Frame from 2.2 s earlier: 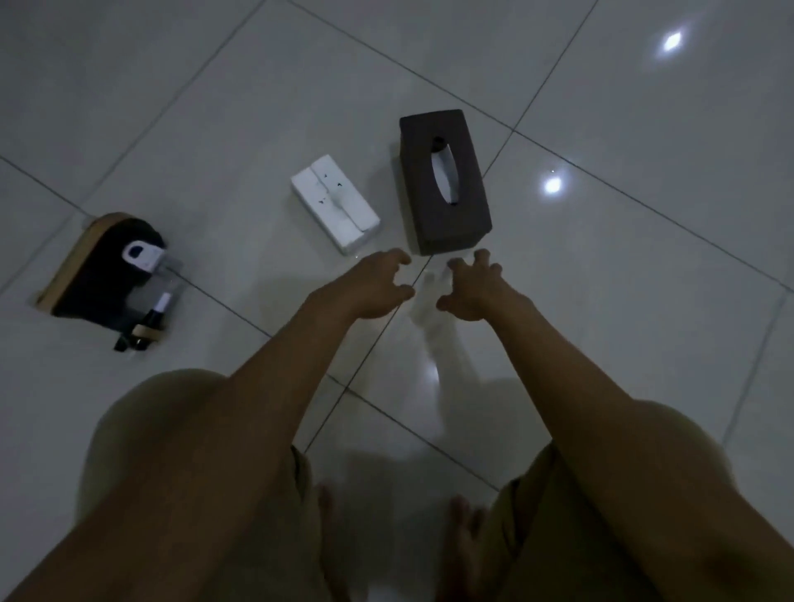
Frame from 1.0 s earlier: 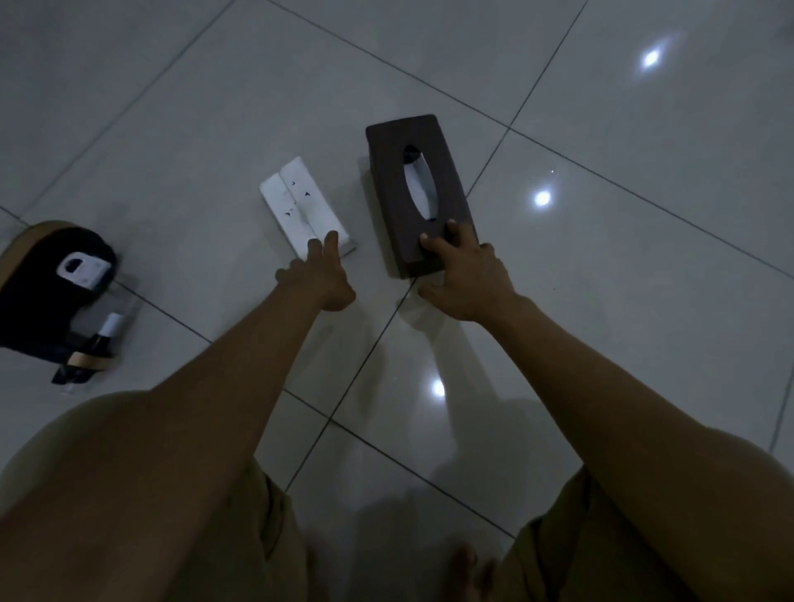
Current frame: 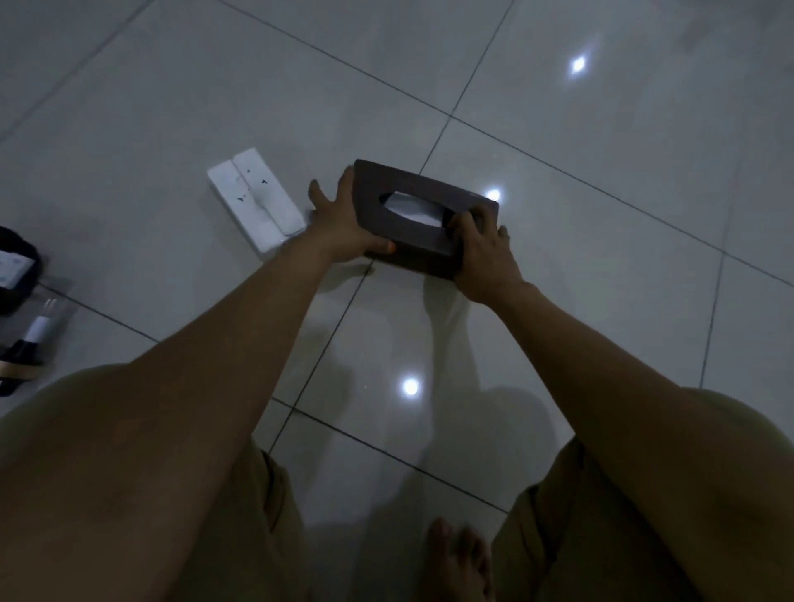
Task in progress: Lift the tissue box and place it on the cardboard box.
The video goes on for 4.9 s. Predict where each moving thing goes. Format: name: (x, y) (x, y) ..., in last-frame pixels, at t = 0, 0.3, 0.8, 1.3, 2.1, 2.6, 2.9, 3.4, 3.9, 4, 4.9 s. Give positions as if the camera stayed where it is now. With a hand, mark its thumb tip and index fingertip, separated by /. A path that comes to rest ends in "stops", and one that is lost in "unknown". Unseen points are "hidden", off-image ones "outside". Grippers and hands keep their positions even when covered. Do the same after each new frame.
dark brown tissue box: (422, 218) (406, 252) (398, 243) outside hidden hidden hidden hidden hidden hidden hidden
left hand: (393, 249)/(348, 165) (380, 298)/(330, 195) (386, 285)/(351, 186) (526, 293)/outside unknown
right hand: (450, 269)/(453, 226) (421, 298)/(443, 210) (402, 283)/(426, 200) (596, 290)/(716, 48) unknown

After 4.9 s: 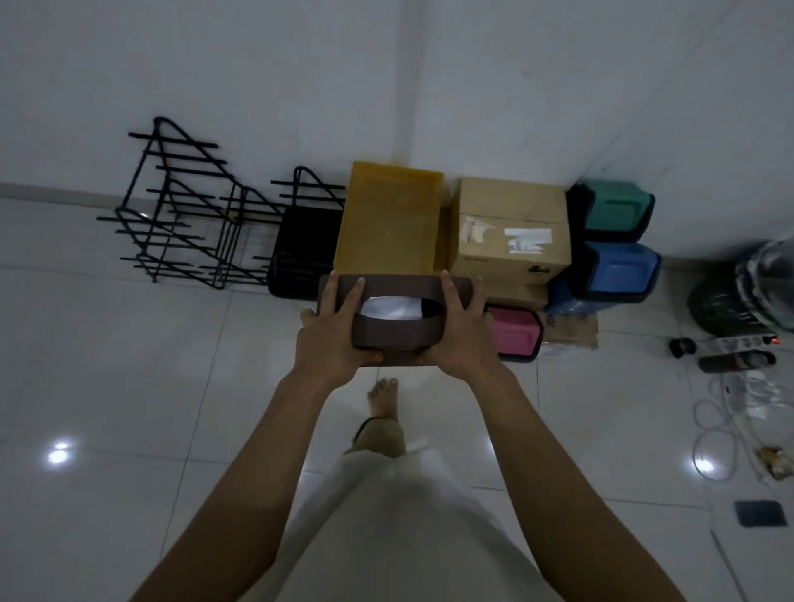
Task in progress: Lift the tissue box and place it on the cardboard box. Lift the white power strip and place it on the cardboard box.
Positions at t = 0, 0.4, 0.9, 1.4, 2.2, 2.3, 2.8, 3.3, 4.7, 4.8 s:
dark brown tissue box: (398, 318) (445, 229) (519, 221) (553, 208) (540, 181) (546, 177) (545, 182) (545, 182) hidden hidden
left hand: (381, 353)/(358, 276) (431, 259)/(413, 190) (524, 246)/(487, 196) (540, 228)/(531, 186) (513, 202)/(511, 167) (522, 201)/(515, 170) (551, 234)/(538, 216) (527, 330)/(503, 309) outside outside
right hand: (410, 351)/(447, 268) (459, 260)/(493, 190) (545, 245)/(551, 180) (567, 230)/(582, 183) (562, 209)/(569, 164) (566, 207)/(574, 166) (577, 228)/(572, 210) (548, 297)/(535, 276) outside outside

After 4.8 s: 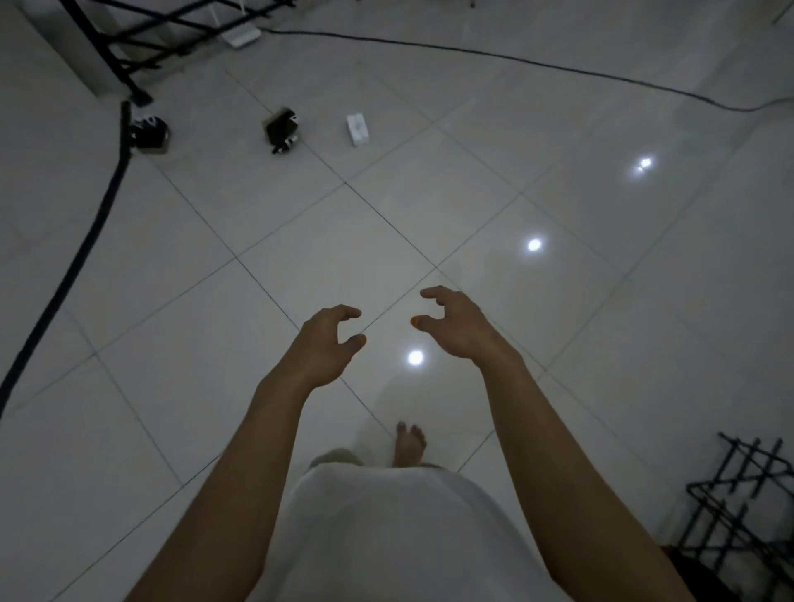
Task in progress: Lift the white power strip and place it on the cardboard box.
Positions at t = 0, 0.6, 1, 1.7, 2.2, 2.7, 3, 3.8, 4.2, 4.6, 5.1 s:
white power strip: (357, 129) (357, 129) (357, 129) (357, 129) (357, 129) (357, 129) (358, 127) (351, 142) (351, 148) (356, 120) (372, 28)
left hand: (364, 335)/(359, 310) (352, 174)/(346, 160) (338, 96)/(333, 89) (359, 58)/(358, 57) (358, 152)/(357, 146) (334, 149)/(334, 136) (334, 152)/(335, 139) (345, 146)/(340, 134) (348, 158)/(346, 132) (346, 133)/(348, 104) (365, 35)/(361, 8)
right hand: (412, 317)/(422, 291) (379, 168)/(387, 152) (364, 99)/(372, 90) (375, 61)/(378, 60) (369, 145)/(368, 133) (364, 152)/(356, 131) (360, 151)/(349, 131) (361, 153)/(356, 136) (358, 150)/(348, 123) (362, 121)/(356, 96) (372, 33)/outside

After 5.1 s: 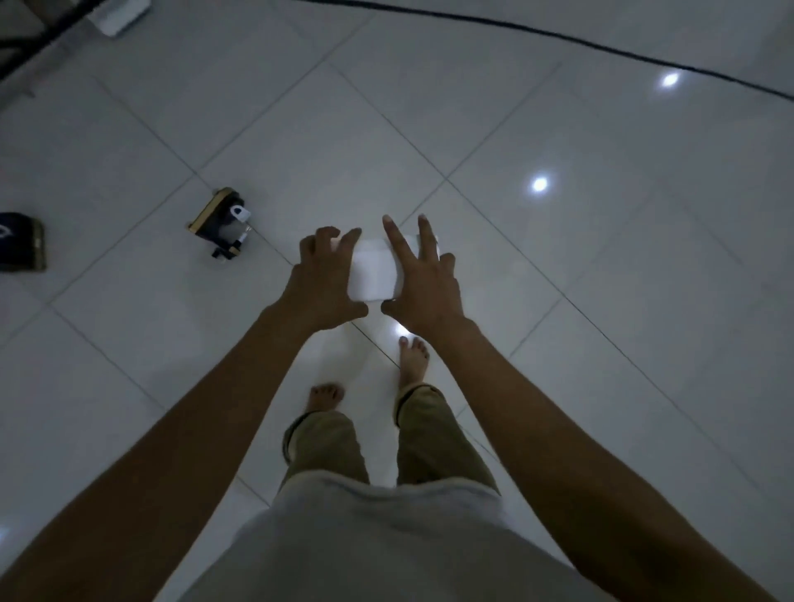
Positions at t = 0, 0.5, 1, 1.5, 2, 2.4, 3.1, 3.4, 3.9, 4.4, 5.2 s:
white power strip: (377, 268) (502, 447) outside outside outside outside outside outside outside outside outside
left hand: (367, 315)/(353, 231) (472, 477)/(522, 401) outside outside outside outside outside outside outside outside outside
right hand: (380, 306)/(390, 220) (470, 463)/(573, 441) outside outside outside outside outside outside outside outside outside

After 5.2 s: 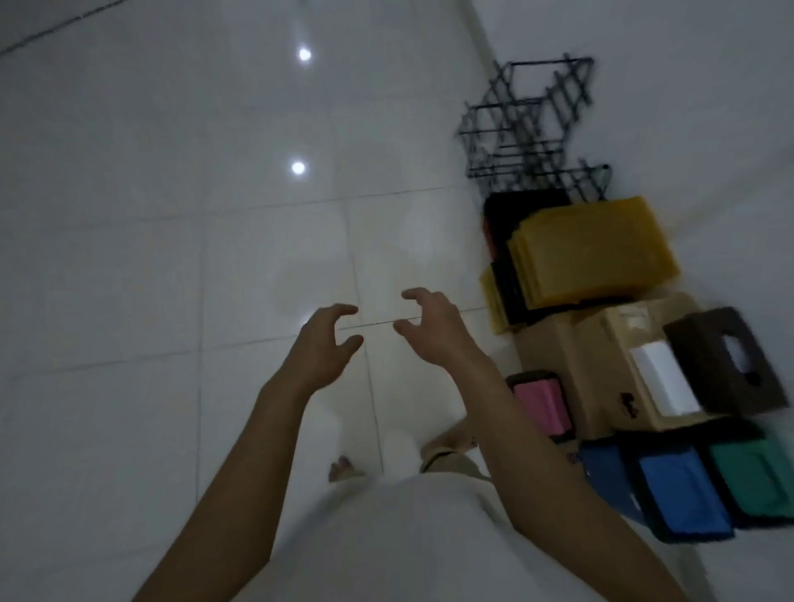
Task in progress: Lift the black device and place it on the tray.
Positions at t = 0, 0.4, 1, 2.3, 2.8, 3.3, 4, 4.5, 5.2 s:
left hand: (360, 337)/(354, 309) (126, 418)/(111, 393) outside outside outside outside outside outside outside
right hand: (395, 321)/(405, 294) (161, 375)/(162, 341) outside outside outside outside outside outside outside

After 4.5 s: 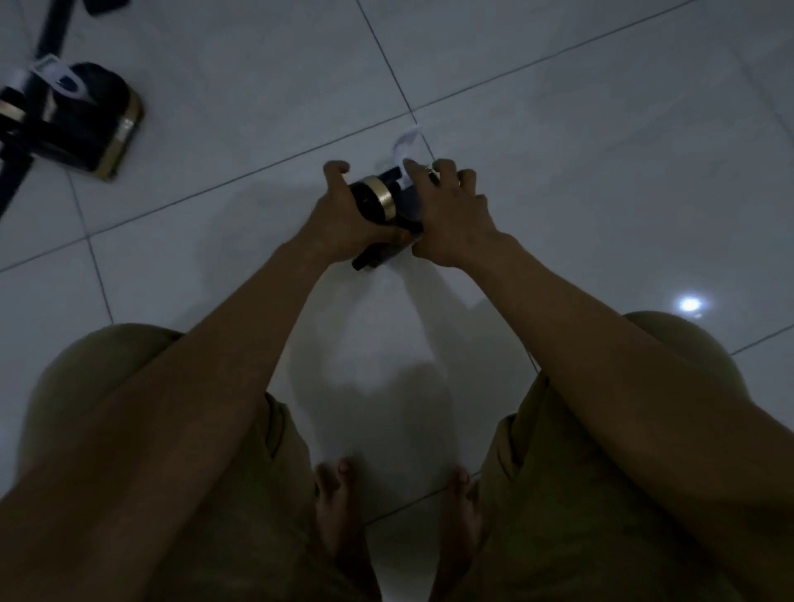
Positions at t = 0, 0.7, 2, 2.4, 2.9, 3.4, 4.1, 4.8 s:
black and gold device with tag: (392, 217) (380, 242) hidden hidden hidden hidden hidden hidden
left hand: (413, 234)/(355, 172) (375, 211)/(322, 174) unknown
right hand: (413, 247)/(412, 160) (406, 257)/(404, 143) unknown

